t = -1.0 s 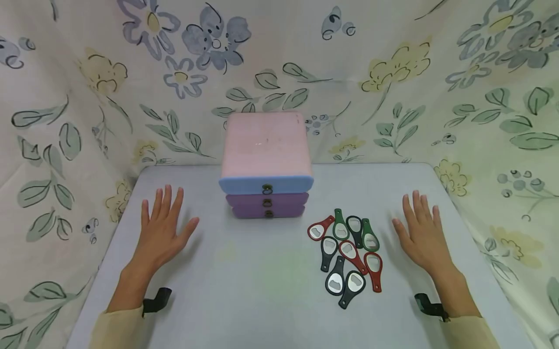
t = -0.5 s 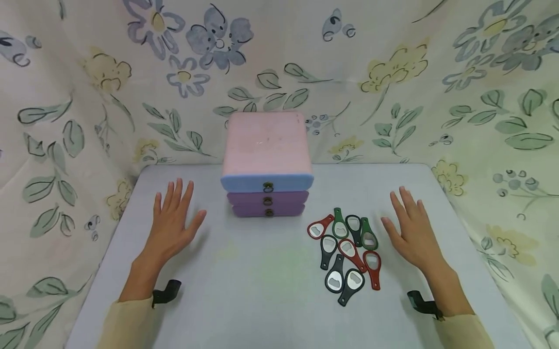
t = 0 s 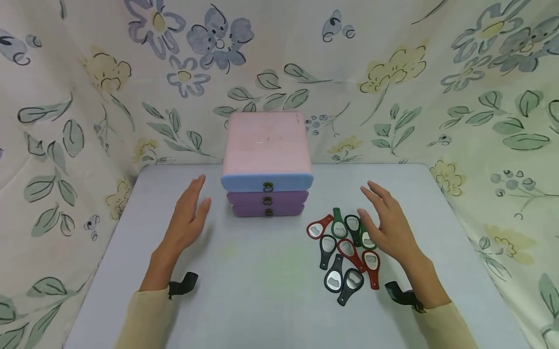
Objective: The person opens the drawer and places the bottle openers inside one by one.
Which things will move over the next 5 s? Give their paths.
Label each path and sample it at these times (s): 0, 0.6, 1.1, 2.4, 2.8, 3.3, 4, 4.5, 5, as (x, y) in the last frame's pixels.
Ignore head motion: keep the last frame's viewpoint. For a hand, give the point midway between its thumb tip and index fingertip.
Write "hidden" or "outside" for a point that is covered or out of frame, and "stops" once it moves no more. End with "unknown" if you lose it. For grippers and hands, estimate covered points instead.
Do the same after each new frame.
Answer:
left hand: (205, 189) (214, 160) (226, 150) (227, 152) (227, 153) (227, 153) (224, 165) stops
right hand: (362, 201) (334, 204) (304, 207) (272, 194) (268, 194) (264, 197) (267, 197) (269, 200) (269, 208)

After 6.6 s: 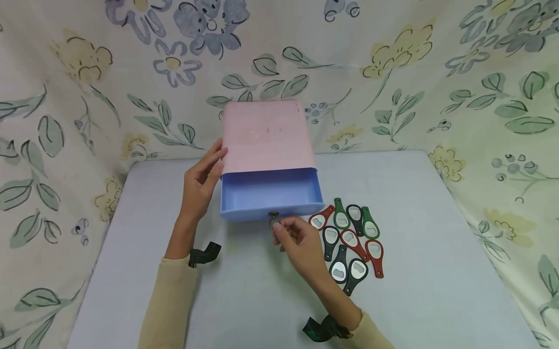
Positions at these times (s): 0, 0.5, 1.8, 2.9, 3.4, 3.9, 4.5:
right hand: (274, 230) (273, 237) (281, 242) (345, 248) (367, 244) (378, 248) (379, 251)

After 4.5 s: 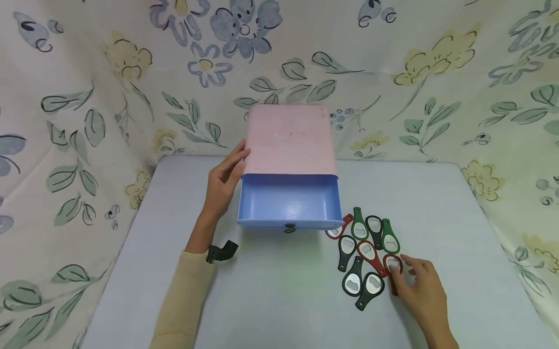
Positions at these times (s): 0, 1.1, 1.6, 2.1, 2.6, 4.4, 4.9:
red bottle opener: (393, 269) (394, 269) (397, 269) (397, 268) (393, 267) (377, 242) (370, 230)
right hand: (399, 265) (398, 270) (399, 270) (399, 271) (397, 273) (380, 251) (374, 240)

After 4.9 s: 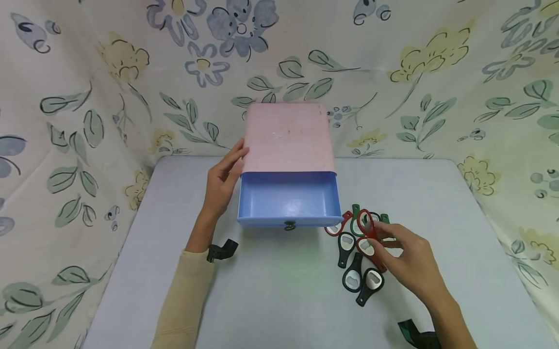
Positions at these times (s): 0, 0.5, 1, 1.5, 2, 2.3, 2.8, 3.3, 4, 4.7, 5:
red bottle opener: (369, 226) (363, 211) (347, 195) (323, 188) (300, 183) (292, 189) (288, 188) (286, 202) stops
right hand: (373, 236) (368, 220) (351, 204) (328, 196) (306, 190) (300, 193) (294, 192) (295, 187) (332, 193) (356, 213) (360, 223)

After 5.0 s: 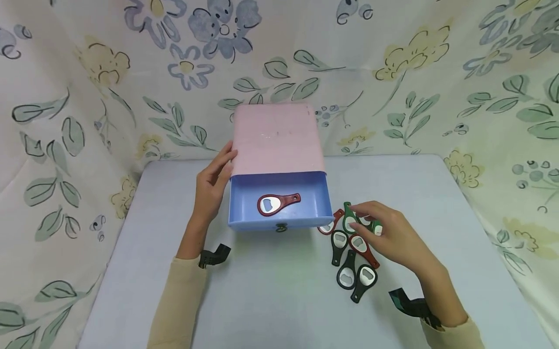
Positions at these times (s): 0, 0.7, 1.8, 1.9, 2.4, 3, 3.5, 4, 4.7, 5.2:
red bottle opener: (362, 249) (362, 249) (357, 245) (358, 246) (355, 246) (361, 245) (358, 241) (355, 234) (354, 209) (349, 195)
right hand: (350, 221) (362, 239) (360, 249) (360, 249) (357, 250) (360, 248) (360, 244) (356, 237) (354, 213) (349, 199)

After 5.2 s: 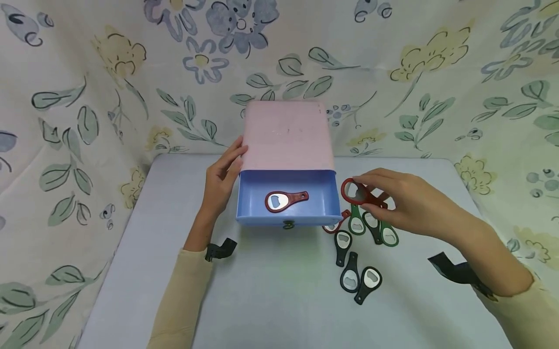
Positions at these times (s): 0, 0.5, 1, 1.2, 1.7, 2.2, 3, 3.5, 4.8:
red bottle opener: (361, 195) (331, 187) (303, 184) (296, 185) (287, 190) (287, 198) stops
right hand: (359, 199) (328, 191) (301, 188) (293, 190) (286, 191) (302, 187) (326, 193) (344, 202) (353, 270)

